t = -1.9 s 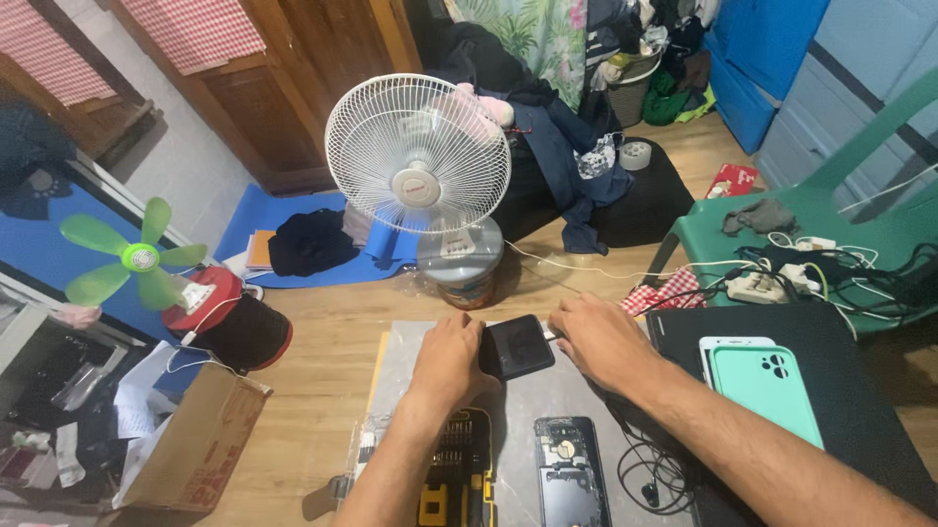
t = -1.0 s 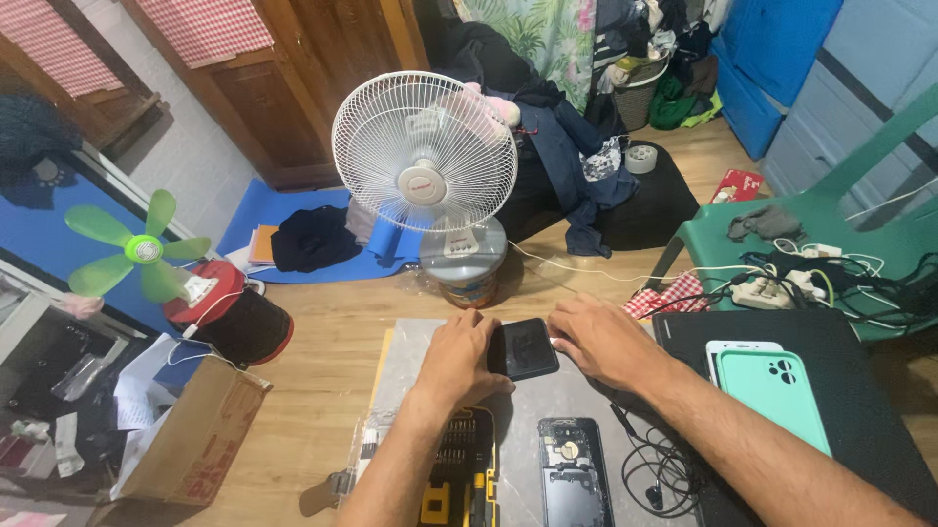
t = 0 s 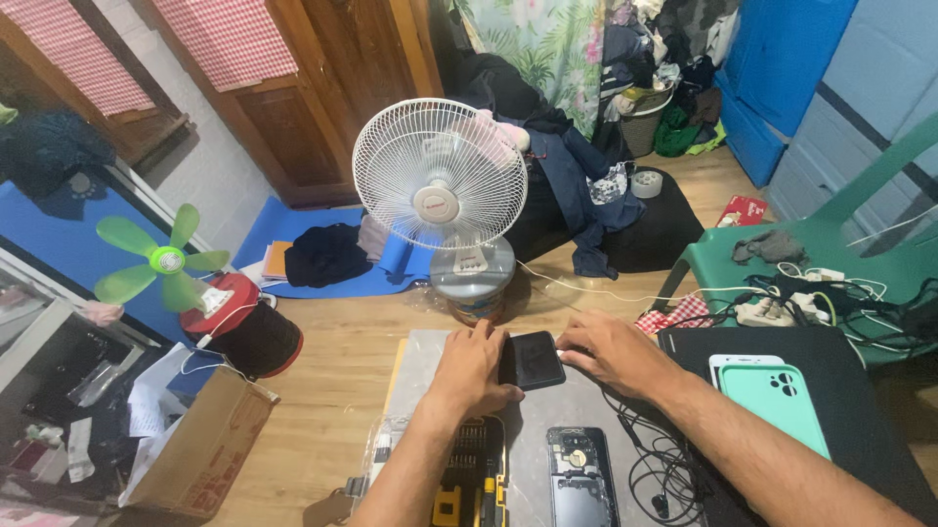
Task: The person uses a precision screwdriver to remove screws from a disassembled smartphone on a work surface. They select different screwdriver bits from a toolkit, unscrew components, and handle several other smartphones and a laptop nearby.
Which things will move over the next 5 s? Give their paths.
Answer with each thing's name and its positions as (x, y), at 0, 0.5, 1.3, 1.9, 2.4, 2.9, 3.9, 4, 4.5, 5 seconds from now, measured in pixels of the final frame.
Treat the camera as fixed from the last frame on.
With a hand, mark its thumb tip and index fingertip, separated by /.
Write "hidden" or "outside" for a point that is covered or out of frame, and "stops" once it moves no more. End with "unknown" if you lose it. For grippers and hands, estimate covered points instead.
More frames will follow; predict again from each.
white charging cable: (561, 353) (561, 353) (573, 341) (577, 326) (572, 321) (566, 334) (571, 341) (572, 341) (574, 348) (572, 356)
left hand: (519, 399)/(503, 335) (518, 400)/(502, 337) (511, 388)/(495, 342) (495, 397)/(487, 340) (505, 396)/(492, 334) (505, 392)/(493, 331) (507, 392)/(503, 329) (508, 391)/(504, 329) (512, 387)/(507, 329) (507, 404)/(508, 331)
right hand: (562, 359)/(561, 347) (561, 359)/(567, 347) (576, 347)/(576, 334) (583, 329)/(580, 317) (580, 326)/(579, 313) (576, 338)/(573, 328) (574, 344)/(565, 315) (575, 345)/(565, 313) (578, 353)/(558, 315) (571, 360)/(561, 328)

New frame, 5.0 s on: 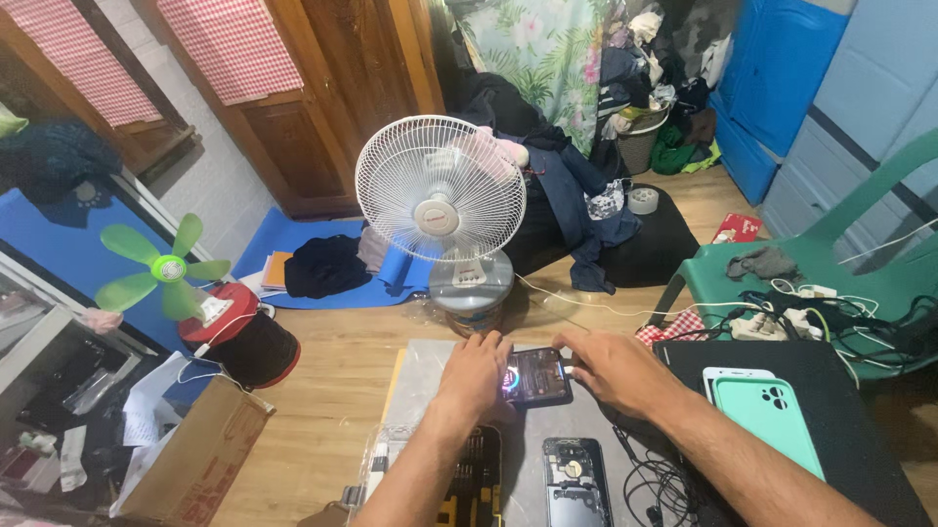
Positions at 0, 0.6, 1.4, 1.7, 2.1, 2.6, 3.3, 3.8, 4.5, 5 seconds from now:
black smartphone in dark case: (523, 379) (527, 379) (503, 383) stops
white charging cable: (570, 369) (569, 371) (589, 365) stops
backless disassembled smartphone: (577, 495) (577, 495) (577, 495) (577, 495) (577, 495) (577, 495) (577, 495) (588, 511) (581, 497) (573, 491)
mint green phone case: (768, 429) (768, 429) (768, 429) (768, 429) (801, 460) (817, 459) (778, 449) stops
left hand: (505, 416)/(507, 343) (511, 388)/(508, 354) (577, 460)/(559, 365) outside/(579, 439) outside/(550, 441) (599, 507)/(555, 423) outside/(551, 443) outside/(558, 432) outside/(544, 423) (603, 520)/(537, 419)
right hand: (569, 373)/(559, 340) (569, 375)/(558, 350) (739, 499)/(831, 422) (733, 510)/(829, 426) (760, 510)/(853, 431) (774, 524)/(897, 438) (748, 501)/(851, 425) (740, 496)/(832, 418) outside/(677, 510) (673, 442)/(686, 403)

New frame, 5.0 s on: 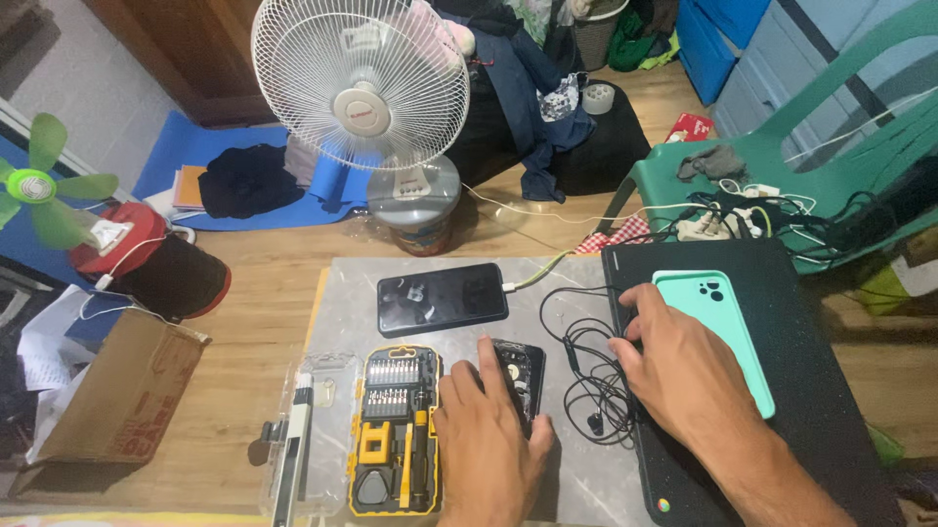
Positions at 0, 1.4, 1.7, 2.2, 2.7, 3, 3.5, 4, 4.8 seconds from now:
backless disassembled smartphone: (516, 400) (553, 393) (555, 397) (553, 409) (557, 400) (557, 388) (565, 381) (567, 392) (551, 348)
black wired earphones: (594, 369) (595, 370) (607, 371) (614, 371) (617, 369) (620, 369) (625, 368) (624, 369) (612, 381)
left hand: (544, 425)/(477, 332) (542, 446)/(560, 331) (525, 442)/(584, 342) (507, 405)/(583, 350) (507, 395)/(584, 345) (515, 368)/(579, 321) (523, 367)/(565, 315) (520, 369)/(571, 322) (588, 383)/(497, 292)
right hand: (617, 345)/(632, 305) (637, 314)/(644, 275) (651, 307)/(672, 257) (637, 289)/(647, 243) (621, 287)/(628, 238) (623, 274)/(625, 235) (626, 272)/(627, 237) (622, 285)/(623, 246) (598, 303)/(623, 241)

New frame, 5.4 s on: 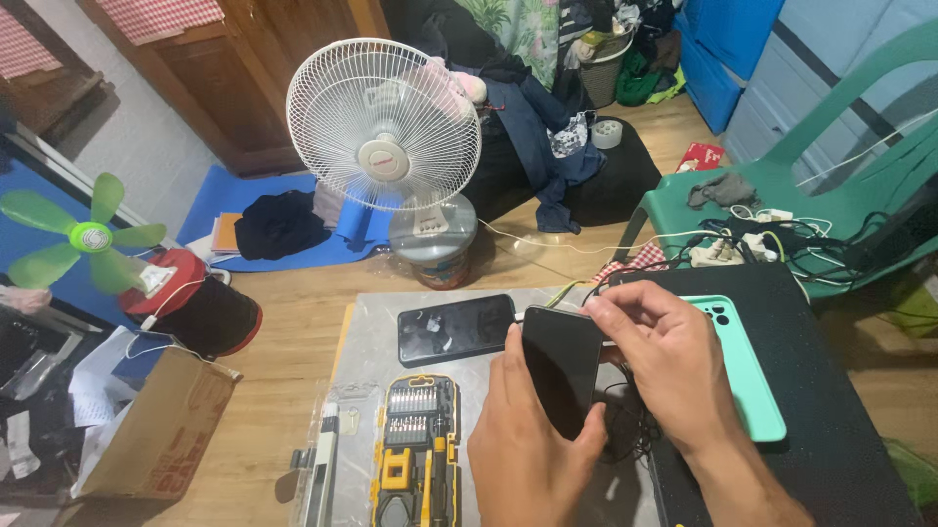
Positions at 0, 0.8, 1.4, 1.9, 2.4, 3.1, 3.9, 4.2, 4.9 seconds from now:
backless disassembled smartphone: (561, 378) (545, 382) (548, 389) (548, 390) (544, 390) (503, 389) (505, 378) (525, 403) (504, 407)
black wired earphones: (623, 407) (612, 409) (613, 409) (610, 409) (609, 408) (597, 407) (594, 400) (597, 398) (584, 384)
left hand: (601, 411)/(509, 322) (582, 416)/(491, 325) (584, 424)/(499, 332) (581, 425)/(499, 334) (579, 428)/(493, 336) (546, 427)/(448, 319) (555, 412)/(451, 317) (564, 442)/(482, 343) (547, 441)/(464, 352)
right hand: (597, 305)/(590, 311) (587, 313)/(572, 323) (582, 319)/(575, 326) (581, 321)/(575, 330) (567, 324)/(576, 342) (527, 306)/(544, 326) (527, 287)/(536, 307) (561, 267)/(563, 287) (584, 409)/(621, 420)

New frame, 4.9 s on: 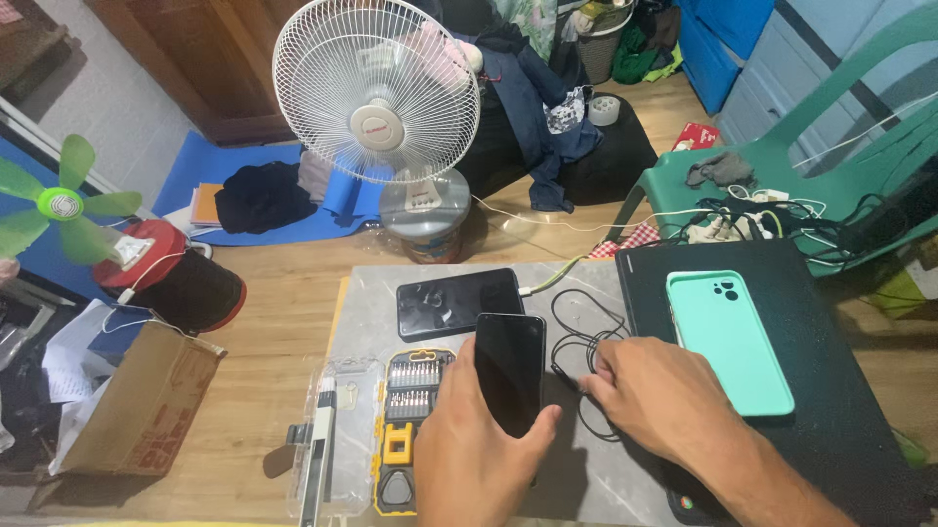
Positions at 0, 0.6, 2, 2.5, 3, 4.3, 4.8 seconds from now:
backless disassembled smartphone: (509, 382) (518, 384) (520, 384) (489, 387) (490, 398) (527, 388) (545, 378)
mint green phone case: (728, 343) (728, 343) (766, 320) (581, 387) (550, 402) (564, 393) (573, 377)
black wired earphones: (589, 359) (628, 359) stops
left hand: (552, 416)/(467, 327) (566, 417)/(480, 331) (566, 413)/(479, 331) (538, 413)/(462, 333) (541, 420)/(477, 343) (570, 394)/(492, 333) (499, 383)/(527, 370)
right hand: (587, 384)/(625, 395) (659, 336)/(687, 341) (703, 365)/(799, 286) (551, 412)/(584, 332) (536, 427)/(545, 356) (567, 435)/(557, 370) (599, 403)/(572, 343)

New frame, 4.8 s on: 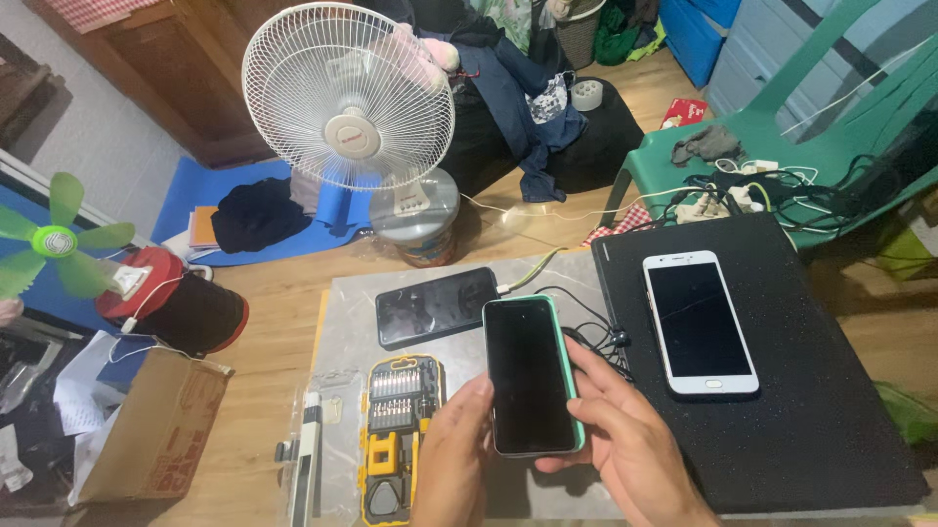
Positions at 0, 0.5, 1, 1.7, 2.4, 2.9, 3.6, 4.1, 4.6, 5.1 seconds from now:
backless disassembled smartphone: (528, 376) (519, 380) (528, 382) (530, 388) (527, 400) (608, 376) (781, 307) (804, 302) (767, 319) (712, 331)
mint green phone case: (535, 376) (523, 380) (530, 383) (530, 388) (527, 400) (608, 376) (781, 307) (804, 302) (767, 319) (712, 331)
white smartphone: (699, 324) (699, 324) (699, 324) (699, 324) (699, 324) (699, 324) (701, 300) (703, 301) (655, 280) (526, 327)
left hand: (482, 384)/(511, 369) (481, 389)/(501, 376) (496, 389)/(512, 381) (492, 333)/(503, 339) (490, 347)/(500, 355) (526, 325)/(566, 328) (699, 335)/(642, 236) (733, 340)/(654, 237) (691, 319)/(601, 223) (563, 357)/(477, 270)
right hand: (581, 398)/(555, 339) (553, 401)/(546, 347) (560, 406)/(556, 353) (556, 405)/(554, 360) (556, 408)/(559, 390) (644, 366)/(640, 346) (834, 313)/(822, 294) (860, 312)/(855, 292) (812, 325)/(807, 306) (744, 332)/(752, 315)

